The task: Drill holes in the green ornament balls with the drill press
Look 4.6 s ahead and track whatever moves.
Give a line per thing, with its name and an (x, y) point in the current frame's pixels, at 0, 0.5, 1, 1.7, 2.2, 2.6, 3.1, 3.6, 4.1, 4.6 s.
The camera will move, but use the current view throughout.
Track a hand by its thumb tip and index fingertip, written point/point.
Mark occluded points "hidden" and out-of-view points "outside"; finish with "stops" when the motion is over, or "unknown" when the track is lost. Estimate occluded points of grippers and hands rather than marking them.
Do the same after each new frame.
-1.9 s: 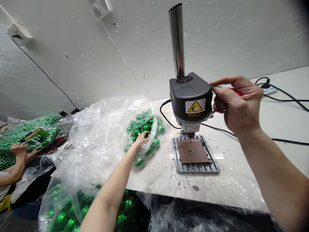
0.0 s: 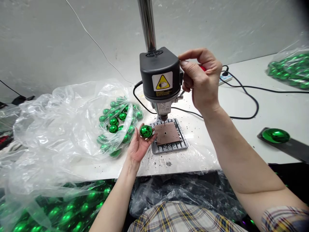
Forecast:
green ornament ball: (146, 131) (149, 130) (159, 128) (166, 131) (166, 130) (166, 129) (166, 130) (166, 130) (166, 130) (166, 145)
drill press lever with red grip: (200, 71) (200, 71) (200, 69) (201, 70) (205, 90) (205, 96) (204, 102) (199, 87) (195, 75) (190, 70)
left hand: (139, 125)/(144, 124) (148, 127)/(147, 126) (163, 130)/(157, 123) (170, 135)/(164, 126) (170, 134)/(163, 125) (170, 134)/(164, 125) (170, 134)/(164, 126) (171, 134)/(164, 126) (171, 134)/(163, 126) (172, 153)/(166, 143)
right hand: (179, 60)/(179, 62) (179, 55)/(179, 61) (181, 56)/(178, 60) (180, 58)/(181, 60) (189, 79)/(188, 71) (188, 85)/(185, 82) (196, 92)/(187, 94) unknown

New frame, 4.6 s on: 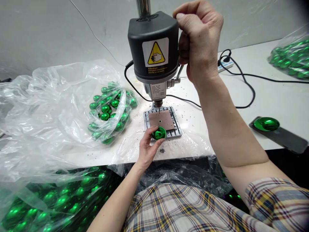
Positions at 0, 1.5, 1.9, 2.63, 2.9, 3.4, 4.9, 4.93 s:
green ornament ball: hidden hidden (103, 107) (155, 116) (158, 117) stops
drill press lever with red grip: (189, 45) (189, 49) (191, 48) (190, 45) (190, 45) (192, 44) (203, 86) (203, 75)
left hand: (165, 141)/(160, 130) (116, 119)/(118, 114) (96, 103)/(106, 102) (159, 118)/(153, 112) (163, 121)/(157, 112) stops
right hand: (180, 22)/(178, 19) (178, 32)/(171, 23) (177, 30)/(174, 20) (175, 14)/(176, 18) (173, 11)/(174, 18) (178, 12)/(178, 19) (186, 79)/(182, 79) (185, 69)/(183, 67)

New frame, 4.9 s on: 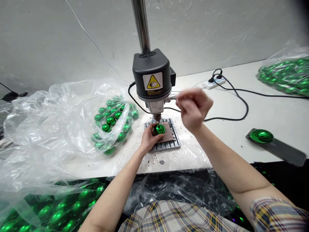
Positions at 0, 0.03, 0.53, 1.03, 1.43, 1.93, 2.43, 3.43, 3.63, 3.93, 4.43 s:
green ornament ball: (160, 130) (160, 129) (169, 186) hidden hidden hidden hidden hidden hidden hidden hidden
green ornament ball: hidden hidden hidden hidden hidden (120, 118) (145, 129) (157, 128) (159, 129) stops
drill press lever with red grip: (192, 104) (191, 96) (185, 79) (184, 82) (183, 81) (185, 79) (188, 76) (190, 73) (190, 73) (192, 88) (189, 112)
left hand: (165, 134)/(158, 125) (164, 133)/(157, 125) (171, 190)/(174, 180) (167, 195)/(168, 187) (117, 122)/(117, 118) (114, 112)/(120, 112) (148, 129)/(144, 126) (162, 131)/(157, 124) (163, 132)/(159, 124) stops
right hand: (179, 99)/(175, 99) (177, 91)/(175, 90) (172, 62)/(173, 68) (173, 72)/(171, 68) (172, 67)/(170, 68) (173, 70)/(171, 66) (171, 60)/(172, 66) (172, 61)/(172, 64) (173, 61)/(171, 66) (174, 79)/(173, 85) (179, 110)/(177, 108)

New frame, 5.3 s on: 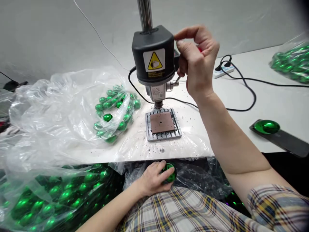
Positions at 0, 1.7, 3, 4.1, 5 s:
green ornament ball: hidden hidden (154, 120) (161, 119) (162, 119)
drill press lever with red grip: (196, 54) (193, 61) (196, 52) (191, 69) (194, 89)
left hand: (168, 177)/(171, 164) (110, 118)/(110, 115) (158, 123)/(154, 115) (165, 123)/(161, 113) (165, 122)/(161, 113)
right hand: (176, 41)/(177, 42) (174, 47)/(174, 44) (179, 32)/(174, 43) (179, 57)/(176, 60) (182, 82)/(177, 82)

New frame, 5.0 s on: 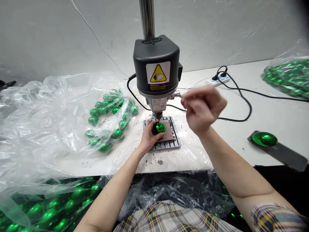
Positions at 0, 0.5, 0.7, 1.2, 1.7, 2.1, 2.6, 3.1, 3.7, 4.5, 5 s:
green ornament ball: (160, 128) (155, 187) hidden hidden hidden hidden hidden hidden hidden hidden hidden
green ornament ball: hidden hidden hidden (116, 112) (122, 118) (138, 129) (148, 125) (157, 127) (160, 127) stops
drill press lever with red grip: (200, 105) (195, 77) (194, 79) (193, 77) (193, 76) (197, 72) (198, 72) (199, 70) (199, 76) (198, 112) (199, 109)
left hand: (164, 131)/(160, 121) (155, 197)/(157, 178) (160, 186)/(155, 182) (122, 112)/(119, 107) (112, 111)/(124, 114) (136, 123)/(141, 126) (152, 128)/(143, 121) (161, 132)/(154, 123) (164, 132)/(157, 124) stops
right hand: (187, 96)/(182, 97) (183, 62)/(181, 59) (183, 66)/(180, 58) (182, 65)/(179, 58) (181, 62)/(181, 57) (183, 50)/(183, 56) (185, 45)/(183, 55) (182, 49)/(181, 55) (187, 50)/(183, 60) (184, 108)/(179, 109) (187, 104)/(179, 106)

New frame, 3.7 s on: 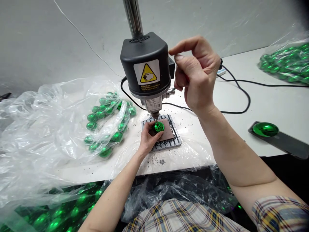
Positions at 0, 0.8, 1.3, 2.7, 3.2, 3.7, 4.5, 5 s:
green ornament ball: (159, 127) (159, 127) (159, 127) (161, 179) stops
green ornament ball: hidden hidden hidden hidden hidden hidden (147, 129) (155, 127)
drill press lever with red grip: (192, 72) (194, 110) (195, 107) (186, 74) (188, 71) (189, 70) (191, 64) (191, 60)
left hand: (164, 131)/(156, 124) (164, 132)/(156, 124) (164, 131)/(156, 123) (117, 128)/(123, 119) (128, 119)/(126, 117) unknown
right hand: (176, 46)/(173, 57) (180, 107)/(174, 109) (182, 102)/(174, 106) (176, 64)/(171, 56) (177, 63)/(171, 55) (174, 56)/(172, 56) (175, 52)/(173, 56) (172, 45)/(167, 53)

